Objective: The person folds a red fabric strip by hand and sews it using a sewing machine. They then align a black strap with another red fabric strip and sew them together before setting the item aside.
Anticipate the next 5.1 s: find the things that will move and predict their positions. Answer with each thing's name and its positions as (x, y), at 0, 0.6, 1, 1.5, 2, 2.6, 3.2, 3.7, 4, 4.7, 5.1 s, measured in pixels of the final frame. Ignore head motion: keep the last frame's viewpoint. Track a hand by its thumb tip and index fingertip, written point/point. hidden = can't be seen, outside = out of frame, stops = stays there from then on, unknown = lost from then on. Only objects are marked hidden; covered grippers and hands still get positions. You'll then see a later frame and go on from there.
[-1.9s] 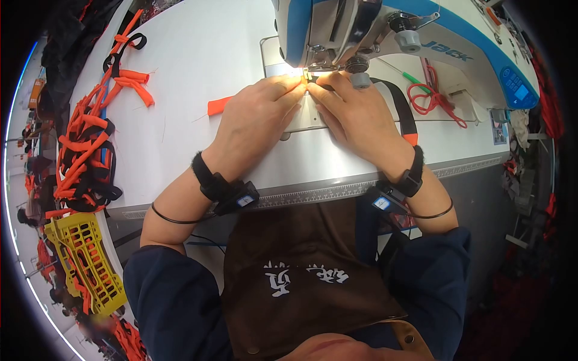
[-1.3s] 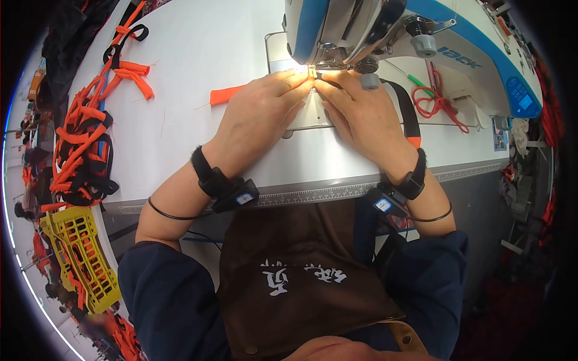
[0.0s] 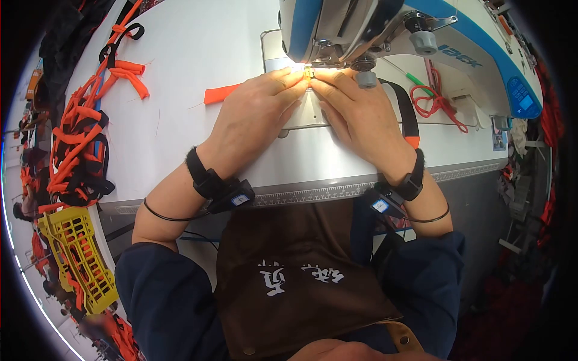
black strap with red-orange fabric ends: (387, 84) (388, 84) (388, 84) (388, 82) (388, 81) (389, 81) (377, 76) (306, 112) (307, 115) stops
left hand: (298, 101)/(307, 80) (297, 100)/(304, 81) (297, 99)/(304, 78) (296, 99)/(302, 76) (298, 98)/(303, 72) (298, 98)/(301, 72) (292, 129)/(293, 92) (306, 201)/(312, 175) (301, 200)/(309, 186) (296, 127)/(309, 91) (299, 129)/(310, 90)
right hand: (323, 102)/(316, 85) (323, 102)/(317, 82) (326, 101)/(320, 83) (327, 99)/(324, 85) (326, 100)/(329, 89) (325, 98)/(323, 78) (336, 129)/(329, 100) (325, 189)/(316, 165) (323, 191)/(313, 172) (313, 195)/(314, 173) (314, 193)/(313, 171)

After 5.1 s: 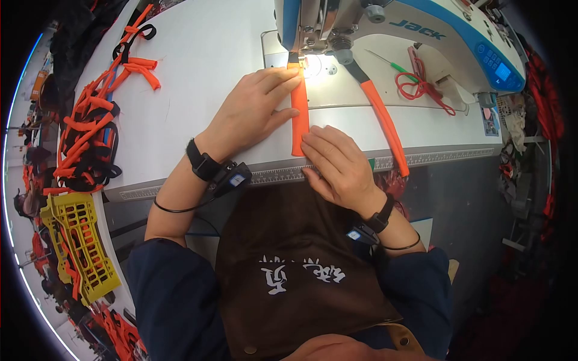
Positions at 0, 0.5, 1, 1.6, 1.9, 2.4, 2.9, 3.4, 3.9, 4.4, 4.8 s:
black strap with red-orange fabric ends: (299, 97) (299, 94) (298, 91) (296, 85) (296, 81) (292, 67) (290, 62) stops
left hand: (294, 110)/(302, 76) (294, 106)/(298, 72) (295, 108)/(298, 79) (292, 106)/(292, 78) (292, 105)/(292, 76) (288, 102)/(293, 79) (286, 97)/(294, 79) (285, 94)/(293, 77) (289, 98)/(296, 80) (293, 101)/(299, 77) (300, 105)/(300, 71)
right hand: (309, 168)/(307, 144) (306, 167)/(307, 140) (304, 164)/(307, 132) (301, 155)/(305, 120) (300, 148)/(303, 113) (297, 135)/(301, 101) (295, 121)/(299, 87) (295, 114)/(300, 78) (305, 105)/(305, 84) (313, 98)/(313, 78) (313, 98)/(314, 77)

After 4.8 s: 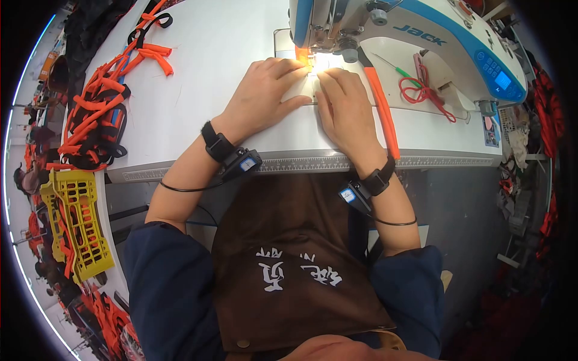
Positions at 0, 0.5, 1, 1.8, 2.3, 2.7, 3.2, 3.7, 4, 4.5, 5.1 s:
black strap with red-orange fabric ends: (302, 56) (303, 53) (302, 52) (303, 52) (283, 36) (264, 42) (322, 114) (294, 226) (281, 192) (323, 128) (320, 93)
left hand: (306, 100)/(308, 68) (309, 100)/(307, 64) (307, 99)/(306, 61) (308, 99)/(306, 62) (284, 83)/(284, 66) (215, 77)/(206, 65) (332, 169)/(339, 143) (287, 228)/(291, 219) (245, 157)/(282, 132) (233, 109)/(257, 103) (239, 92)/(241, 68)
right hand: (319, 94)/(321, 75) (319, 94)/(321, 74) (318, 96)/(320, 75) (318, 98)/(320, 79) (322, 100)/(322, 87) (370, 83)/(365, 70) (365, 165)/(343, 163) (327, 218)/(325, 205) (323, 192)/(336, 164) (326, 126)/(334, 134) (327, 94)/(338, 93)

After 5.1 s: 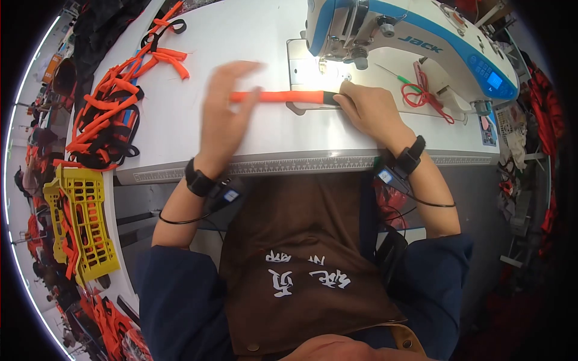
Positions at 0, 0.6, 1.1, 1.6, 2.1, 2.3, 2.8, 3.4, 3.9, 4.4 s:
black strap with red-orange fabric ends: (331, 98) (327, 76) (326, 73) (326, 73) (326, 74) (327, 73) stops
left hand: (261, 95)/(264, 72) (310, 104)/(320, 80) (308, 99)/(319, 76) (308, 98)/(319, 75) unknown
right hand: (339, 99)/(348, 99) (334, 96)/(327, 83) (337, 93)/(328, 80) (338, 95)/(327, 78) (340, 95)/(327, 78) (341, 91)/(329, 76) stops

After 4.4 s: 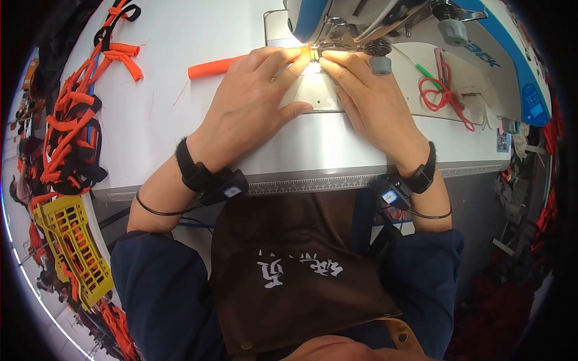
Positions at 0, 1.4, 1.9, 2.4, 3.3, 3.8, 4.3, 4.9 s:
black strap with red-orange fabric ends: (320, 55) (318, 51) (320, 49) (339, 54) (306, 77) (308, 84) (310, 92) (306, 71)
left hand: (304, 106)/(307, 58) (306, 105)/(304, 54) (305, 106)/(303, 53) (306, 108)/(304, 67) (299, 87)/(310, 64) (303, 93)/(310, 64) (307, 128)/(286, 87) (280, 107)/(279, 88)
right hand: (343, 88)/(325, 62) (340, 86)/(323, 59) (340, 86)/(324, 58) (361, 115)/(344, 81) (331, 121)/(311, 91) (332, 130)/(315, 103) (333, 167)/(318, 151) (368, 113)/(362, 93)

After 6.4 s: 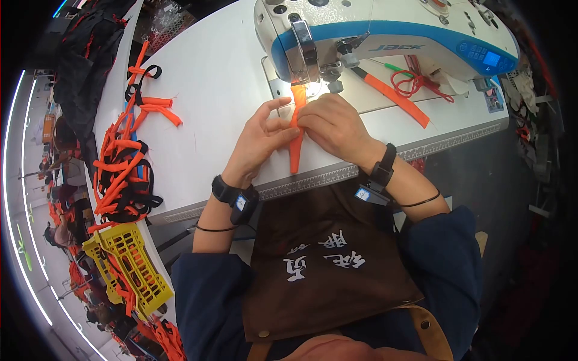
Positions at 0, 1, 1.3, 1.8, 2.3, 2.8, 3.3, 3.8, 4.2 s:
black strap with red-orange fabric ends: (299, 96) (301, 101) (300, 97) (301, 107) (302, 109) (301, 107) (300, 103) (299, 99) (297, 97)
left hand: (298, 130)/(288, 103) (298, 119)/(298, 104) (301, 123)/(304, 102) (304, 125)/(305, 102) (304, 124)/(305, 100) (303, 118)/(301, 96) (302, 113)/(299, 92) (301, 108)/(297, 87) (302, 105)/(296, 83)
right hand: (307, 128)/(302, 121) (318, 138)/(314, 134) (319, 142)/(314, 137) (316, 141)/(314, 137) (316, 138)/(313, 133) (315, 134)/(311, 127) (314, 130)/(310, 124) (315, 126)/(310, 119) (314, 123)/(309, 116)

